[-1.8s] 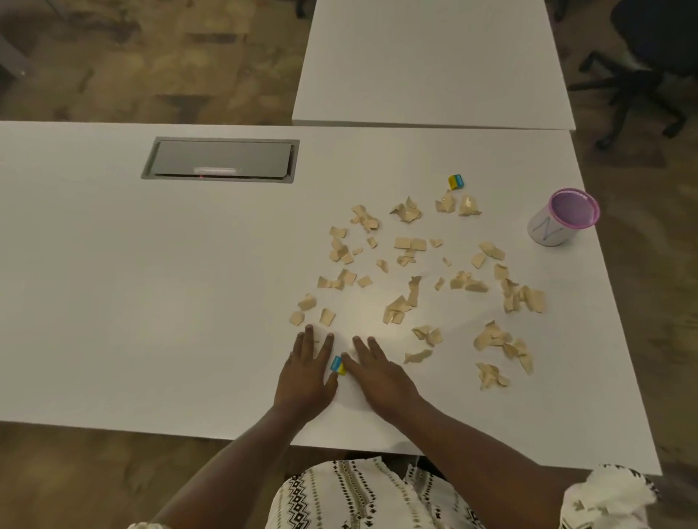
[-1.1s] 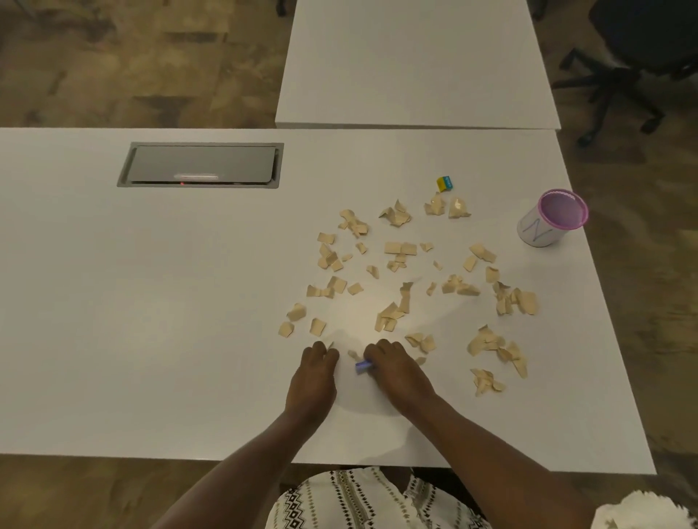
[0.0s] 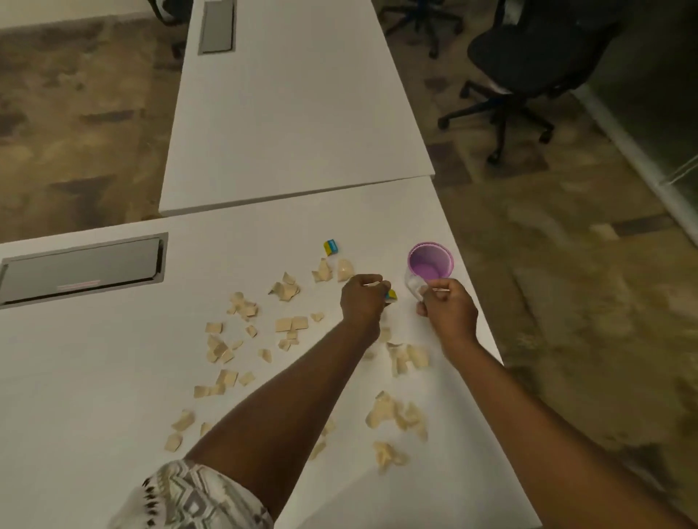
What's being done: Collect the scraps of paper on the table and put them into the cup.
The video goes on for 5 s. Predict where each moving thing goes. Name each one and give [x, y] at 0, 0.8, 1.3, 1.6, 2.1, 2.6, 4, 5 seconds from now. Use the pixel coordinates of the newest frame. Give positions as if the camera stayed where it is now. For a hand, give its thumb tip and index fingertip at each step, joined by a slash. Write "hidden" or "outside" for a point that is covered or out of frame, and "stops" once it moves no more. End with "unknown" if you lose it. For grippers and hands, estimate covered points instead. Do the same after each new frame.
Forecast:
small blue and yellow block: [390, 296] [427, 270] hidden hidden hidden hidden hidden hidden
small blue and white packet: [434, 290] [425, 273] [419, 263] stops
bunch of tan paper scraps: [395, 414] [395, 414] [395, 414] [395, 414] [363, 414] [356, 412] [434, 275] [436, 269]
bunch of tan paper scraps: [316, 433] [316, 433] [316, 433] [316, 433] [316, 433] [321, 430] [398, 278] hidden
left hand: [386, 284]/[382, 281] [417, 232]/[421, 251] [357, 375]/[346, 363] [298, 480]/[298, 425] [287, 477]/[302, 422] [302, 460]/[315, 439] [395, 286]/[398, 284] [423, 255]/[427, 249]
right hand: [423, 285]/[428, 286] [446, 262]/[443, 262] [397, 400]/[412, 377] [387, 478]/[401, 403] [369, 450]/[360, 399] [365, 438]/[356, 420] [431, 281]/[432, 288] [432, 252]/[434, 255]

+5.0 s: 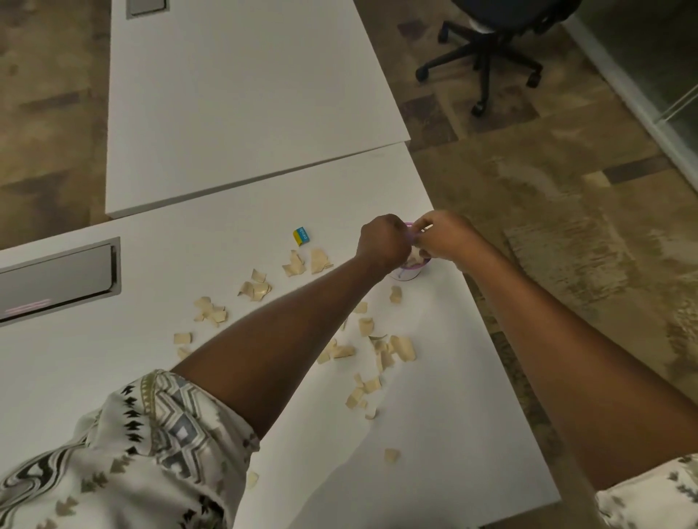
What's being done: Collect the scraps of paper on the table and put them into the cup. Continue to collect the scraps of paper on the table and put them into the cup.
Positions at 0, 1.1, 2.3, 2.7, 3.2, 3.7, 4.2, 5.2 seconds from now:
bunch of tan paper scraps: [393, 350] [393, 350] [361, 354] [376, 340] [412, 264] [411, 249] [405, 250] hidden
bunch of tan paper scraps: [265, 409] [265, 409] [278, 372] [301, 363] [363, 267] [404, 246] hidden hidden
bunch of tan paper scraps: hidden hidden [361, 324] [361, 324] [361, 324] [361, 324] [361, 324] [345, 337]
left hand: [399, 241]/[404, 232] [326, 465]/[319, 437] [283, 408]/[290, 389] [287, 363]/[300, 360] [351, 270]/[364, 260] [394, 242]/[396, 225] [345, 269]/[356, 260] [326, 384]/[325, 366]
right hand: [409, 236]/[411, 240] [385, 457]/[381, 458] [381, 391]/[366, 376] [374, 343]/[366, 338] [404, 271]/[400, 263] [415, 241]/[407, 229] [383, 283]/[384, 281] [359, 349]/[351, 346]

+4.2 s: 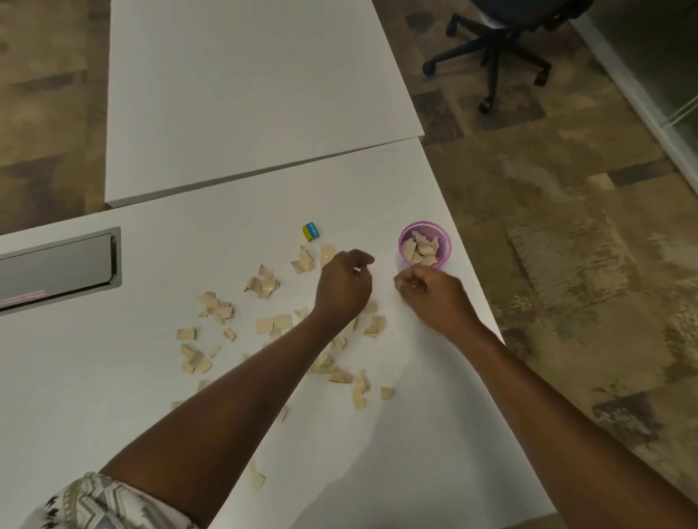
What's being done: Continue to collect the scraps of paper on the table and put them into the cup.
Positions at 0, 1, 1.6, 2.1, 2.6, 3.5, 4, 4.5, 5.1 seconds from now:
bunch of tan paper scraps: [374, 324] [355, 337] [365, 339] [425, 254] [434, 238] hidden hidden hidden hidden
bunch of tan paper scraps: hidden [328, 356] [320, 352] [391, 244] [416, 225] hidden hidden hidden hidden
bunch of tan paper scraps: [356, 385] [356, 385] [356, 385] [356, 385] [356, 385] [356, 385] [356, 385] [352, 375] [317, 369]
bunch of tan paper scraps: [171, 450] [171, 450] [171, 450] [171, 450] [171, 450] [171, 450] [171, 450] [171, 450] [189, 403]
left hand: [361, 268]/[371, 258] [336, 385]/[335, 366] [313, 355]/[319, 345] [398, 249]/[393, 232] [418, 224]/[413, 214] [334, 307]/[334, 304] [307, 361]/[303, 351] [262, 451]/[212, 418] [256, 447]/[218, 409]
right hand: [400, 284]/[400, 281] [370, 349]/[362, 347] [374, 340]/[369, 342] [430, 256]/[430, 255] [430, 246]/[427, 228] [386, 275]/[405, 242] [392, 259]/[408, 250] [354, 400]/[375, 362] [314, 389]/[319, 354]

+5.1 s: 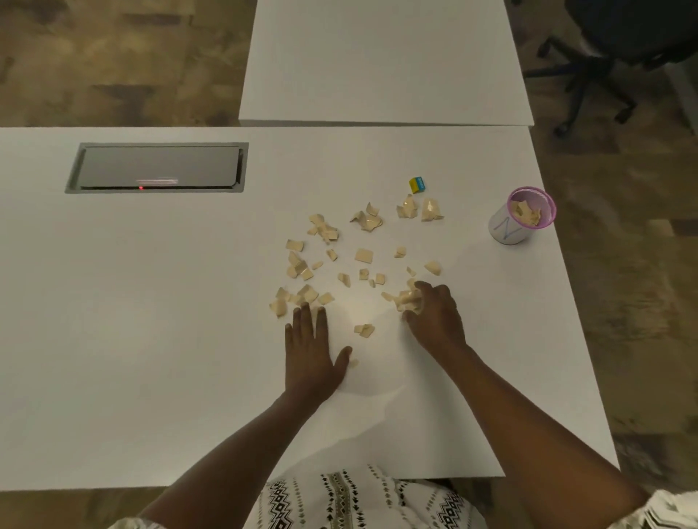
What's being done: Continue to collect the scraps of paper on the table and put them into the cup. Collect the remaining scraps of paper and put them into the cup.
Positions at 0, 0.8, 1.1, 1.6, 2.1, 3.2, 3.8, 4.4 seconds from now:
bunch of tan paper scraps: [409, 300] [401, 313] [398, 320] [412, 316] [457, 292] [543, 206] [525, 211] [525, 211]
bunch of tan paper scraps: [292, 301] [331, 323] [333, 323] [331, 324] [390, 288] [529, 209] hidden hidden
left hand: [349, 348]/[319, 311] [328, 372]/[333, 330] [319, 373]/[331, 332] [316, 331]/[331, 323] [392, 290]/[399, 286] [540, 189]/[529, 188] [486, 221]/[476, 221] [414, 293]/[406, 287]
right hand: [407, 315]/[415, 286] [401, 328]/[393, 310] [411, 333]/[406, 327] [415, 318]/[417, 313] [461, 290]/[465, 289] [559, 195]/[554, 196] [506, 240]/[513, 212] [480, 269]/[478, 256]

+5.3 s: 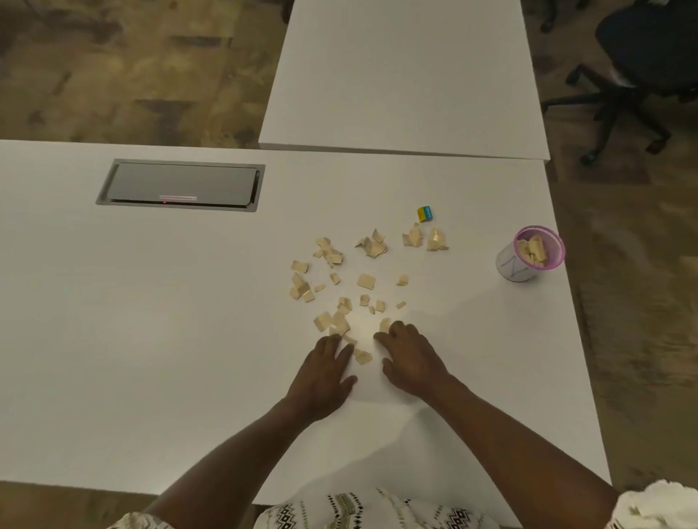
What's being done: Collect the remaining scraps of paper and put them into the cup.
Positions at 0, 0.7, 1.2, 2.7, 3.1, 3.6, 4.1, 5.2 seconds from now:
bunch of tan paper scraps: [385, 326] [374, 296] [388, 327] [542, 249] [549, 251] [536, 249] stops
bunch of tan paper scraps: [334, 324] [346, 321] [360, 333] [520, 248] [540, 243] hidden hidden hidden
left hand: [353, 376]/[346, 348] [359, 362]/[351, 325] [354, 365]/[359, 348] [508, 245]/[518, 244] [529, 240]/[540, 239] [533, 241]/[546, 233] [452, 281]/[460, 270] [338, 349]/[295, 313]
right hand: [387, 360]/[380, 337] [392, 326]/[368, 296] [406, 345]/[393, 337] [552, 246]/[557, 247] [562, 245]/[559, 239] [567, 246]/[566, 225] [508, 276]/[516, 249] [416, 354]/[408, 346]

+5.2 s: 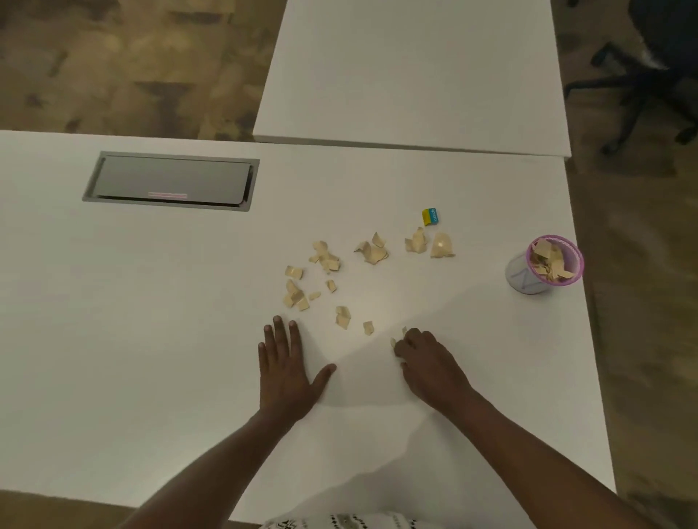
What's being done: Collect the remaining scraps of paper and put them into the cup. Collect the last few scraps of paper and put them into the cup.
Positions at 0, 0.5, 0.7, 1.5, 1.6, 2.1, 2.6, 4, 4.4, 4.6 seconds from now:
bunch of tan paper scraps: [325, 257] [324, 255] [318, 250] [353, 319] [360, 324] [393, 326] [419, 324] [559, 261] [567, 264] [561, 263]
bunch of tan paper scraps: [294, 291] [294, 274] [301, 275] [323, 318] [326, 324] [342, 354] [349, 355] [543, 250] [553, 254] [557, 256]
left hand: [332, 363]/[288, 323] [313, 313]/[295, 277] [302, 318]/[304, 284] [316, 333]/[319, 330] [327, 342]/[322, 337] [330, 352]/[330, 349] [349, 354]/[342, 343] [530, 248]/[535, 248] [543, 250]/[549, 243] [540, 254]/[553, 241]
right hand: [415, 370]/[406, 361] [343, 302]/[330, 270] [335, 279]/[311, 249] [360, 345]/[354, 334] [372, 350]/[364, 344] [404, 320]/[398, 316] [433, 320]/[432, 313] [581, 263]/[572, 257] [583, 251]/[572, 242] [578, 259]/[565, 238]

